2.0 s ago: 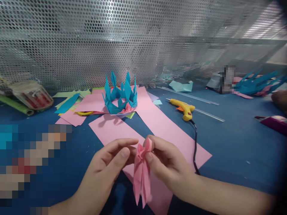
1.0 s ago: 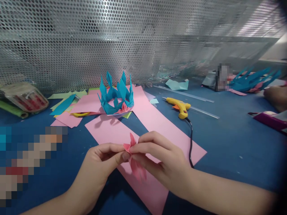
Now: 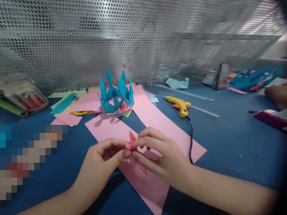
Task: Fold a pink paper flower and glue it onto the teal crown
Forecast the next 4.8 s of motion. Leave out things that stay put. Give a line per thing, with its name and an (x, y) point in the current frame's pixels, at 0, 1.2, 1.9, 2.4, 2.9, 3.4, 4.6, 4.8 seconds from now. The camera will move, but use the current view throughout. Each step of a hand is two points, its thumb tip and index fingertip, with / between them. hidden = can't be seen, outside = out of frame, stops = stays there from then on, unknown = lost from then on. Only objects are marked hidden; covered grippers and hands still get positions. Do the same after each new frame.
pink folded paper flower: (133, 151) (130, 153) (128, 155) (133, 157) (130, 159) (131, 159) (131, 150) (129, 149)
left hand: (133, 150)/(132, 149) (131, 148)/(125, 151) (135, 157)/(127, 143) (134, 157)/(127, 143) (132, 157)/(126, 144) (133, 154)/(128, 143) (133, 154)/(126, 143) (133, 152)/(125, 145)
right hand: (134, 152)/(131, 152) (133, 155)/(132, 158) (132, 159)/(133, 159) (131, 163)/(134, 160) (135, 160)/(133, 159) (137, 159)/(131, 159) (135, 154)/(133, 147) (137, 156)/(132, 158)

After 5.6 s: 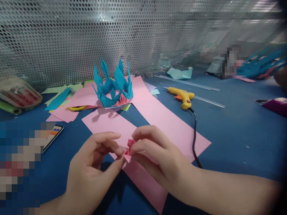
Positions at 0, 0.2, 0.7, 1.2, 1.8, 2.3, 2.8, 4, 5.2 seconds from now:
pink folded paper flower: (129, 151) (131, 147) (135, 155) (133, 160) (136, 177) (135, 177) (138, 172) (136, 174) (128, 147)
left hand: (118, 152)/(120, 139) (124, 150)/(118, 133) (130, 151)/(119, 128) (131, 145)/(125, 157) (135, 158)/(142, 178) (138, 161)/(139, 190) (150, 170)/(147, 192) (151, 173)/(143, 202) (129, 144)/(127, 143)
right hand: (137, 152)/(130, 156) (134, 153)/(138, 146) (130, 149)/(132, 132) (131, 146)/(135, 143) (131, 162)/(140, 187) (130, 156)/(143, 181) (134, 153)/(147, 176) (129, 159)/(146, 176) (131, 150)/(138, 163)

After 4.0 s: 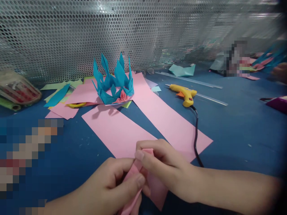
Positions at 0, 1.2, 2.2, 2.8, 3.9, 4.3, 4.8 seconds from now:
pink folded paper flower: (136, 171) (128, 145) (134, 157) (133, 157) (133, 154) (132, 149) (132, 152)
left hand: (152, 171)/(144, 199) (130, 141)/(127, 140) (131, 159)/(126, 165) (133, 159)/(130, 163) (124, 157)/(131, 162) (121, 156)/(132, 161) (131, 153)/(131, 149)
right hand: (129, 157)/(146, 174) (131, 147)/(138, 160) (129, 154)/(127, 151) (136, 157)/(130, 156) (138, 149)/(131, 154) (143, 152)/(131, 154) (150, 152)/(138, 155)

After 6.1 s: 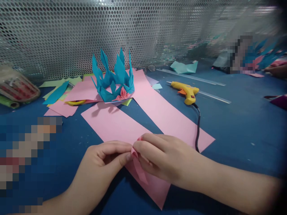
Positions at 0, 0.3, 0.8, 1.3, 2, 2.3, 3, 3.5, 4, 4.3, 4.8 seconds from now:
pink folded paper flower: (137, 159) (135, 152) (133, 138) (134, 146) (129, 143) (131, 144) (133, 145) (131, 144) (129, 149) (131, 151) (130, 143)
left hand: (135, 150)/(142, 146) (135, 144)/(137, 140) (131, 139)/(126, 129) (135, 144)/(128, 128) (129, 146)/(122, 153) (127, 145)/(125, 151) (129, 143)/(118, 151) (135, 149)/(128, 129) (134, 148)/(129, 130) (136, 150)/(131, 132) (130, 140)/(124, 126)
right hand: (139, 150)/(138, 155) (139, 150)/(136, 152) (136, 140)/(132, 141) (139, 141)/(137, 146) (139, 145)/(130, 141) (142, 144)/(132, 141) (139, 145)/(137, 145) (140, 144)/(135, 145) (137, 148)/(131, 149) (138, 150)/(134, 155) (139, 151)/(133, 151)

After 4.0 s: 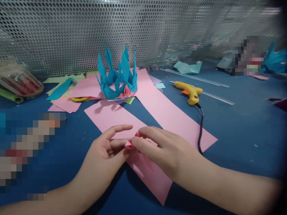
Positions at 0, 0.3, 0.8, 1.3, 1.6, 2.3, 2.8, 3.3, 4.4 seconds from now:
pink folded paper flower: (132, 145) (134, 147) (134, 139) (135, 140) (138, 141) (141, 154) (134, 150) stops
left hand: (137, 144)/(132, 127) (140, 146)/(135, 129) (134, 137)/(128, 123) (136, 144)/(126, 127) (138, 146)/(128, 130) (140, 156)/(132, 130) (136, 151)/(128, 126) (132, 148)/(128, 128) (137, 149)/(127, 130)
right hand: (141, 143)/(134, 145) (142, 146)/(137, 151) (144, 146)/(136, 148) (145, 143)/(135, 140) (149, 143)/(140, 143) (145, 137)/(147, 140) (142, 141)/(144, 145) (144, 144)/(139, 148) (143, 139)/(147, 149)

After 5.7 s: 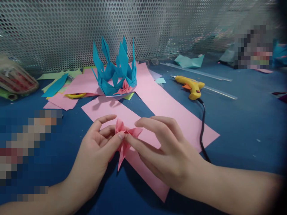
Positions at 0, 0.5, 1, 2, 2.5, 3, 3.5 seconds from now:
pink folded paper flower: (126, 139) (123, 143) (127, 149) (132, 158) (134, 161) (135, 166) (138, 152)
left hand: (130, 129)/(117, 116) (128, 136)/(116, 120) (134, 148)/(130, 131) (137, 153)/(143, 146) (139, 154)/(142, 142) (119, 134)/(137, 134) (136, 138)/(140, 148)
right hand: (141, 142)/(128, 137) (131, 145)/(133, 147) (131, 149)/(138, 157) (136, 161)/(139, 172) (137, 161)/(150, 176) (143, 157)/(166, 165) (137, 143)/(154, 149)

